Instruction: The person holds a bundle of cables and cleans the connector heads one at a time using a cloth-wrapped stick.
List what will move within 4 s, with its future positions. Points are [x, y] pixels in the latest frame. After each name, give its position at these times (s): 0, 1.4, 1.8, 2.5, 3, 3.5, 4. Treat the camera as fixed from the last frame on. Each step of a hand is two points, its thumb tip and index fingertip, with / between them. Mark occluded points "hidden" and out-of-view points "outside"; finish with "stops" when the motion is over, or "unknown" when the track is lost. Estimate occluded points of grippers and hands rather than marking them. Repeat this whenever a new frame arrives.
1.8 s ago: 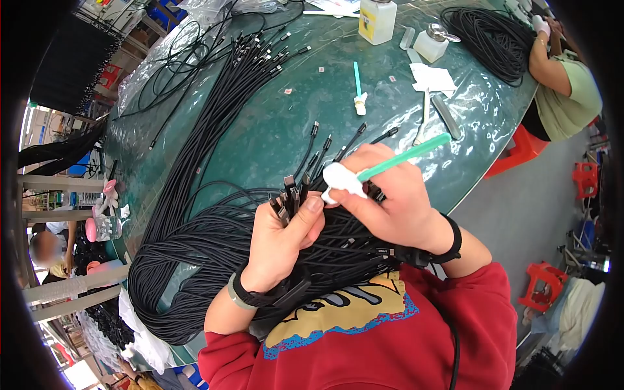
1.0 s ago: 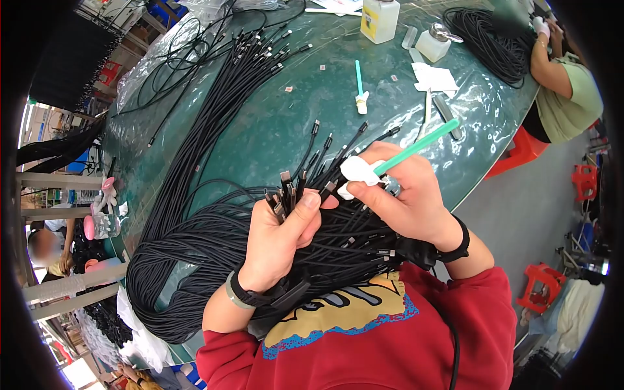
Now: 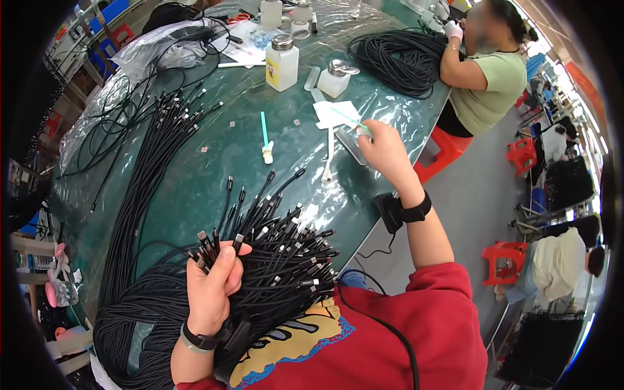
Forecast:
bundle of black cables: [210, 253] [204, 257] [204, 257] [201, 255] [195, 249] [196, 250] [199, 253]
green stick with large white cloth wrap: [355, 124] [228, 219] [234, 225] [245, 226] [251, 234] [254, 234] [245, 248]
green stick with small yellowish cloth tip: [265, 137] [247, 186] [251, 184] [267, 195] [267, 195] [271, 198] [264, 204]
left hand: [229, 246]/[246, 249] [222, 248]/[240, 247] [223, 247]/[240, 245] [218, 246]/[236, 253] [211, 244]/[227, 258] [212, 246]/[226, 261] [218, 250]/[233, 258]
right hand: [359, 136]/[358, 131] [224, 233]/[228, 218] [232, 230]/[236, 214] [233, 228]/[238, 214] [232, 238]/[235, 223] [228, 239]/[234, 227] [235, 240]/[237, 222]

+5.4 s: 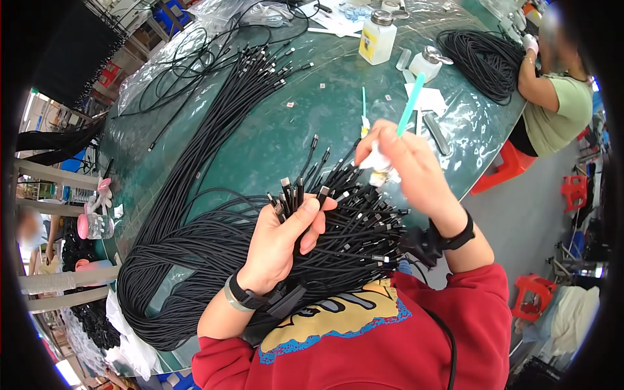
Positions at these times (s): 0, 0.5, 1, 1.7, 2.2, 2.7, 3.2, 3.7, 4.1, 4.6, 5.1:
bundle of black cables: [291, 202] [290, 204] [288, 202] [284, 198] [284, 198] [283, 195] [286, 196] [284, 197] [284, 217] [283, 213] [283, 211]
green stick with large white cloth wrap: [401, 130] [371, 173] [373, 157] [376, 176] [388, 174] [381, 140] [371, 148] [388, 141] [387, 171] [388, 160] [384, 179]
right hand: [379, 131]/[365, 145] [335, 192]/[336, 181] [337, 182]/[338, 172] [336, 196]/[339, 184] [338, 191]/[343, 178] [353, 178]/[347, 163] [335, 181]/[332, 165] [356, 174]/[351, 161] [345, 199]/[342, 184] [341, 190]/[342, 176] [344, 197]/[342, 187]

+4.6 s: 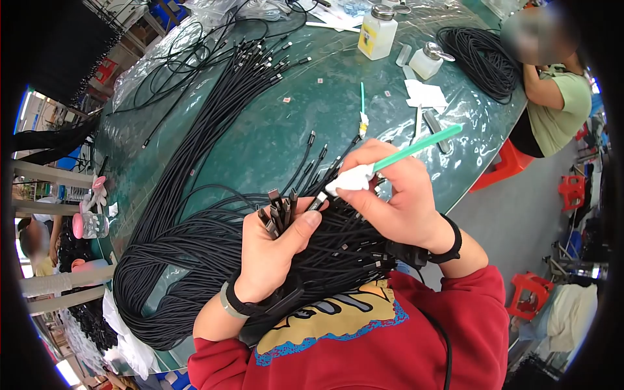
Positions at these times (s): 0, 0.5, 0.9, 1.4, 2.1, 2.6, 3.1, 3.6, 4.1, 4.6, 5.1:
bundle of black cables: [279, 214] [279, 213] [291, 224] [277, 201] [286, 216] [286, 215] [286, 214] [287, 208] [280, 203] [279, 200] [288, 206]
green stick with large white cloth wrap: [390, 160] [385, 180] [386, 163] [409, 156] [382, 163] [367, 154] [380, 149] [387, 149] [360, 149] [377, 153] [465, 124]
left hand: [316, 218]/[319, 205] [311, 216]/[323, 208] [320, 222]/[317, 203] [307, 200]/[323, 192] [317, 210]/[325, 200] [319, 209]/[326, 203] [318, 209]/[326, 202] [315, 200]/[324, 204] [304, 196]/[323, 209] [303, 195]/[319, 209] [315, 198]/[328, 205]
right hand: [340, 191]/[341, 176] [342, 199]/[341, 188] [349, 200]/[348, 186] [367, 190]/[368, 173] [336, 195]/[333, 182] [335, 187]/[332, 175] [338, 185]/[336, 171] [348, 178]/[347, 164] [327, 185]/[326, 170] [347, 185]/[346, 172] [458, 132]/[454, 124]

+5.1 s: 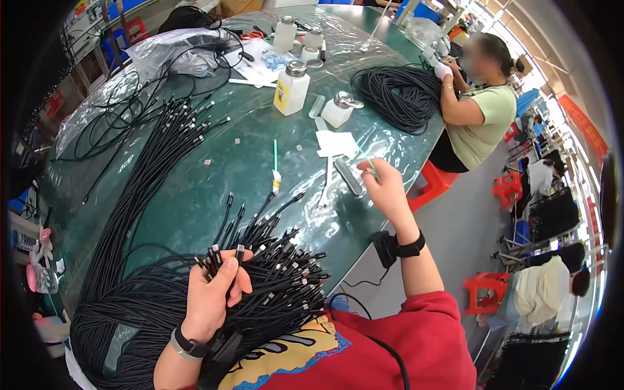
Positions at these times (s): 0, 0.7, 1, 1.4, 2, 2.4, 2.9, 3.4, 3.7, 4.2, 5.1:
bundle of black cables: [213, 265] [213, 263] [214, 262] [214, 260] [218, 266] [219, 264] [215, 262] [194, 270] stops
green stick with large white cloth wrap: [371, 167] [280, 146] [364, 75] [353, 79] [337, 105] [287, 138] [284, 139] [250, 205] [232, 230] [244, 250] [246, 251]
green stick with small yellowish cloth tip: [276, 165] [288, 145] [370, 77] [360, 78] [331, 100] [280, 140] [275, 143] [245, 192] [236, 205] [254, 214] [256, 214]
left hand: [234, 256]/[247, 261] [233, 256]/[245, 262] [231, 255]/[246, 261] [234, 255]/[245, 262] [233, 256]/[242, 264] [235, 256]/[248, 261] [234, 255]/[245, 251] [215, 262]/[231, 254] stops
right hand: [365, 175]/[361, 169] [291, 154]/[300, 151] [360, 83]/[365, 84] [354, 87]/[359, 86] [317, 113]/[312, 117] [272, 151]/[268, 155] [269, 160]/[266, 162] [231, 226]/[229, 217] [225, 236]/[221, 228] [237, 242]/[234, 237] [239, 241]/[235, 236]

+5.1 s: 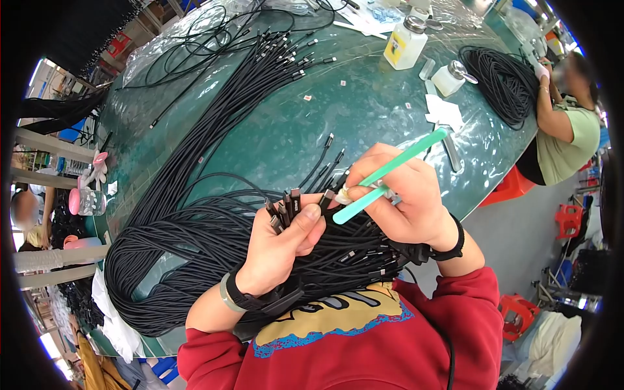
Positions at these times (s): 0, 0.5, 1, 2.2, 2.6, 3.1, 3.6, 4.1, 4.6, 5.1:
green stick with large white cloth wrap: [361, 204] [362, 198] [358, 198] [343, 209] [348, 210] [340, 208] [340, 206] [351, 221] [372, 194] [361, 197]
green stick with small yellowish cloth tip: [393, 165] [393, 159] [387, 160] [380, 163] [386, 164] [378, 160] [375, 158] [390, 180] [402, 156] [396, 159]

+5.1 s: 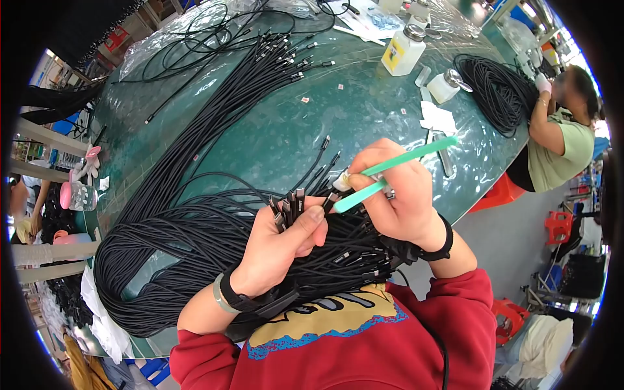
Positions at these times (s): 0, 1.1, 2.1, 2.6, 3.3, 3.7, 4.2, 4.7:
bundle of black cables: [289, 210] [286, 201] [293, 205] [295, 204] [284, 227] [283, 225] [281, 207] [280, 200]
green stick with large white cloth wrap: [362, 196] [365, 211] [360, 198] [375, 183] [359, 228] [374, 234] [386, 186] [357, 210]
green stick with small yellowish cloth tip: [397, 161] [396, 173] [394, 161] [398, 152] [402, 189] [415, 191] [412, 159] [389, 174]
left hand: [318, 211]/[330, 204] [310, 198]/[328, 213] [319, 208]/[337, 210] [322, 208]/[341, 217] [325, 227]/[323, 210] [327, 227]/[324, 211] [310, 203]/[326, 216] [306, 197]/[321, 218]
right hand: [354, 182]/[355, 175] [350, 191]/[350, 186] [360, 177]/[361, 170] [362, 176]/[363, 168] [358, 203]/[358, 196] [359, 204]/[359, 199] [371, 180]/[371, 174] [350, 192]/[349, 184]

